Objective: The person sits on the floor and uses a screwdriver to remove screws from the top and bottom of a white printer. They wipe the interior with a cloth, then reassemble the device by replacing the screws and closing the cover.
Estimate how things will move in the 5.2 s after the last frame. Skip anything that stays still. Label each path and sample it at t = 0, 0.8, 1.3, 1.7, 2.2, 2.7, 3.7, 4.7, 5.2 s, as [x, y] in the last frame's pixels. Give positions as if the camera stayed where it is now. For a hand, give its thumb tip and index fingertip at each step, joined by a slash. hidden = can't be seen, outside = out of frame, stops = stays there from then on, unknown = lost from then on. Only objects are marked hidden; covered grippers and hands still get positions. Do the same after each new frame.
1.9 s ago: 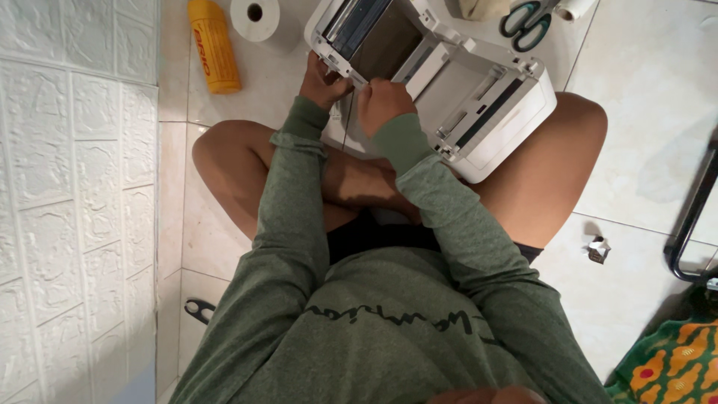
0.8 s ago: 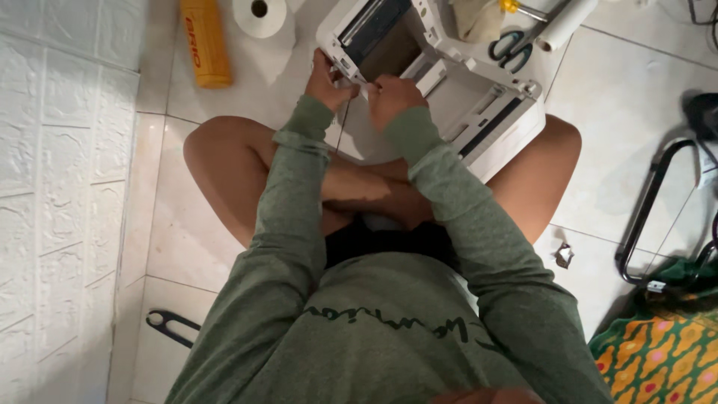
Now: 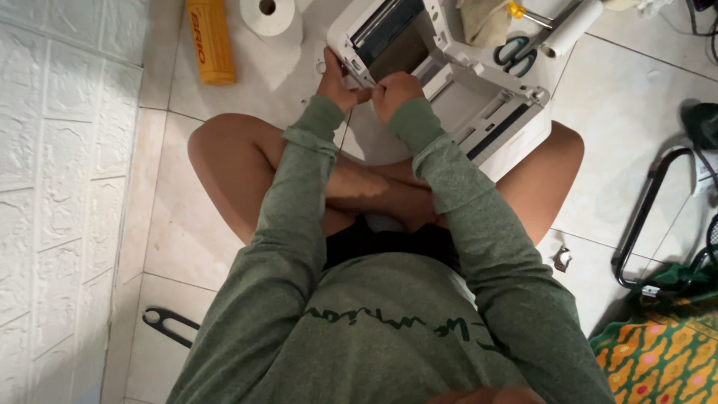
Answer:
left hand: [371, 92]/[338, 45] [378, 85]/[338, 41] [379, 79]/[337, 40] [376, 79]/[338, 36] [383, 81]/[347, 38] [383, 80]/[341, 34] [384, 78]/[336, 28] [381, 78]/[342, 35] [373, 68]/[326, 39]
right hand: [376, 89]/[383, 96] [376, 88]/[378, 93] [383, 96]/[386, 93] [376, 84]/[385, 92] [377, 82]/[382, 87] [375, 85]/[378, 89] [390, 93]/[387, 84] [392, 95]/[386, 84] [593, 105]/[605, 90]

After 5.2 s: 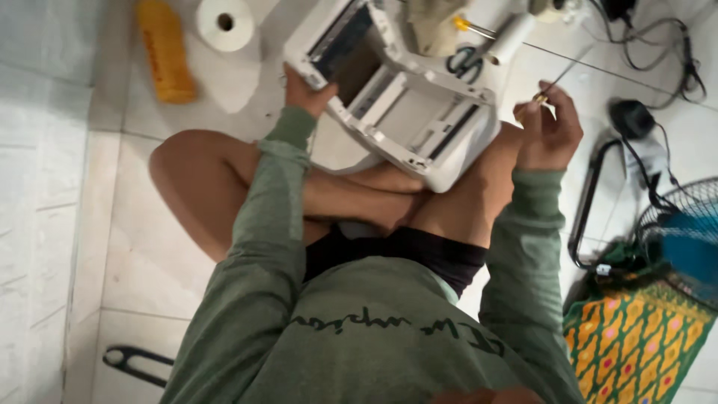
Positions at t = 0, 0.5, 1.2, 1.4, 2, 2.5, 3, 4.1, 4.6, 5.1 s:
white printer: [390, 90] [384, 99] [393, 98] [393, 89] [412, 96] [417, 95] [417, 95] [398, 96] stops
thin screwdriver with gold handle: [550, 89] [515, 87] [460, 84] [443, 83] [381, 71] [381, 76] [385, 76] hidden hidden hidden
left hand: [333, 86]/[284, 61] [326, 94]/[290, 63] [334, 81]/[301, 63] [332, 75]/[301, 56] [320, 65]/[310, 58] [321, 66]/[309, 48] [321, 64]/[312, 50] [322, 62]/[310, 57] stops
right hand: [533, 105]/[541, 92] [519, 88]/[531, 85] [561, 58]/[545, 64] [439, 92]/[431, 68] [377, 68]/[376, 54] [376, 75]/[377, 61] [378, 70]/[379, 56] [395, 20]/[400, 20] [387, 17]/[389, 15] [386, 12]/[382, 6]

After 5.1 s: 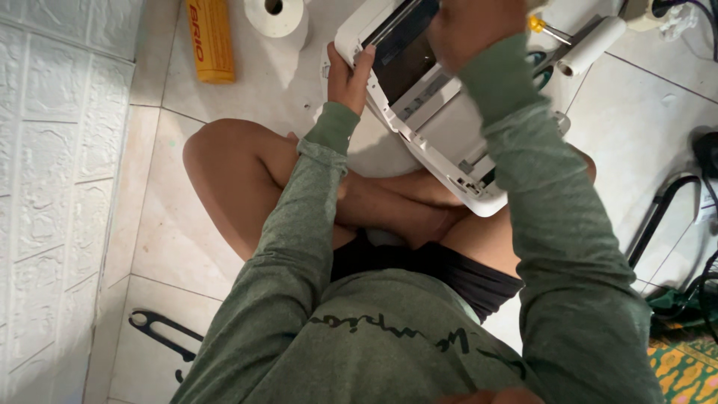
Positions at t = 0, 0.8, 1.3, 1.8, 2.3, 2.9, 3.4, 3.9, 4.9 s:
white printer: [444, 97] [434, 105] [445, 106] [443, 95] [444, 99] [449, 95] [439, 109] [446, 104] [469, 87]
thin screwdriver with gold handle: hidden [407, 31] [387, 47] [520, 95] [587, 120] [587, 109] [586, 94] stops
beige cloth: [524, 25] [524, 25] [524, 25] [524, 25] [524, 25] outside [412, 1] [415, 7] [438, 30]
left hand: [368, 50]/[356, 44] [369, 46]/[353, 40] [370, 44]/[352, 37] [374, 50]/[340, 36] [368, 57]/[353, 39] [375, 50]/[361, 37] [380, 55]/[361, 38] [388, 58]/[365, 38] [379, 56]/[367, 40]
right hand: [444, 7]/[440, 0] [414, 42]/[410, 30] [397, 59]/[394, 47] [595, 24]/[587, 6] [581, 114]/[600, 112] outside [417, 20]/outside outside [444, 30]/outside

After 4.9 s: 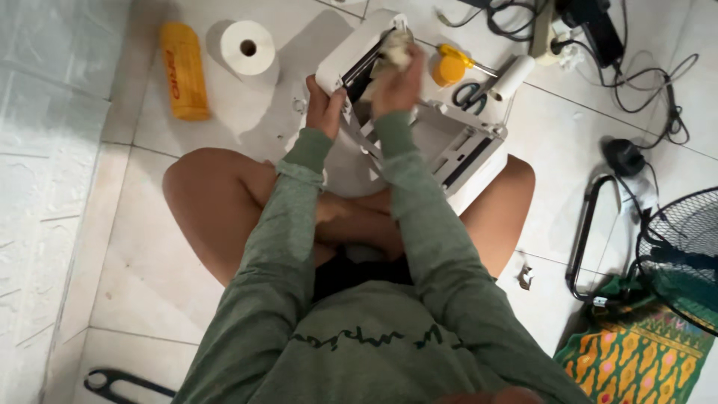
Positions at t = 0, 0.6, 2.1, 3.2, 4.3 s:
beige cloth: [392, 58] [397, 77] [390, 99] [390, 100] [515, 73]
left hand: [340, 94]/[328, 82] [344, 96]/[329, 77] [351, 99]/[339, 87] [355, 96]/[340, 81] [346, 93]/[333, 81]
right hand: [393, 70]/[405, 46] [387, 80]/[403, 73] [410, 94]/[387, 92] [381, 111]/[388, 99] [530, 83]/[527, 88]

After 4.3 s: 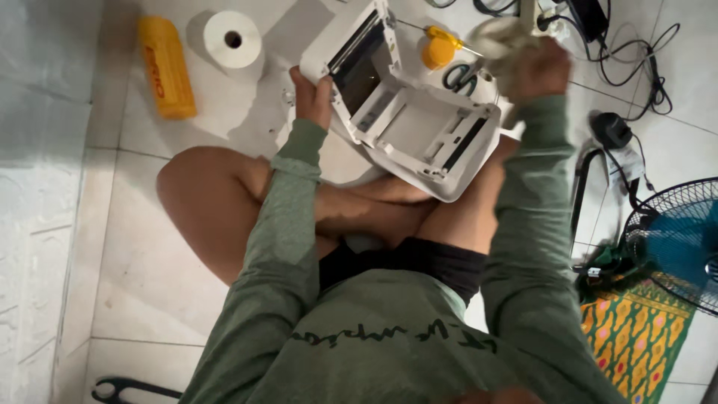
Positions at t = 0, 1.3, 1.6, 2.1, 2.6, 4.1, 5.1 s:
beige cloth: [503, 45] [509, 106] stops
yellow-handled screwdriver: [454, 42] hidden [531, 117] [398, 129] [376, 120] [356, 176] hidden
left hand: [326, 78]/[311, 65] [313, 80]/[302, 60] [308, 80]/[300, 64] [303, 78]/[293, 60] [308, 72]/[289, 61] [293, 74]/[303, 71] [284, 58]/[306, 57]

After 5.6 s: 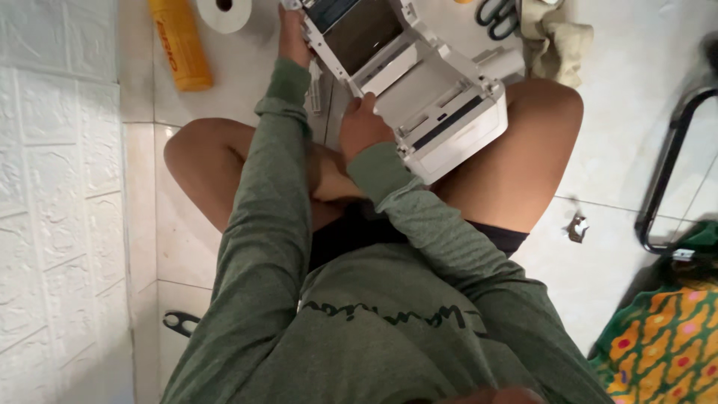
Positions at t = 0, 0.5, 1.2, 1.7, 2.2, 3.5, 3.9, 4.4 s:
white printer: [397, 70] [401, 60] [404, 54] [403, 56] [403, 55] [410, 56] stops
left hand: [295, 11]/outside [313, 9]/outside [316, 10]/outside [315, 12]/outside [315, 8]/outside [348, 80]/[326, 42] [350, 81]/[324, 41] [351, 81]/[327, 46]
right hand: [352, 118]/[360, 108] [359, 100]/[361, 85] [355, 99]/[356, 83] [351, 93]/[352, 80] [357, 94]/[358, 83] [361, 103]/[373, 100] [368, 100]/[380, 96] [362, 102]/[377, 102]

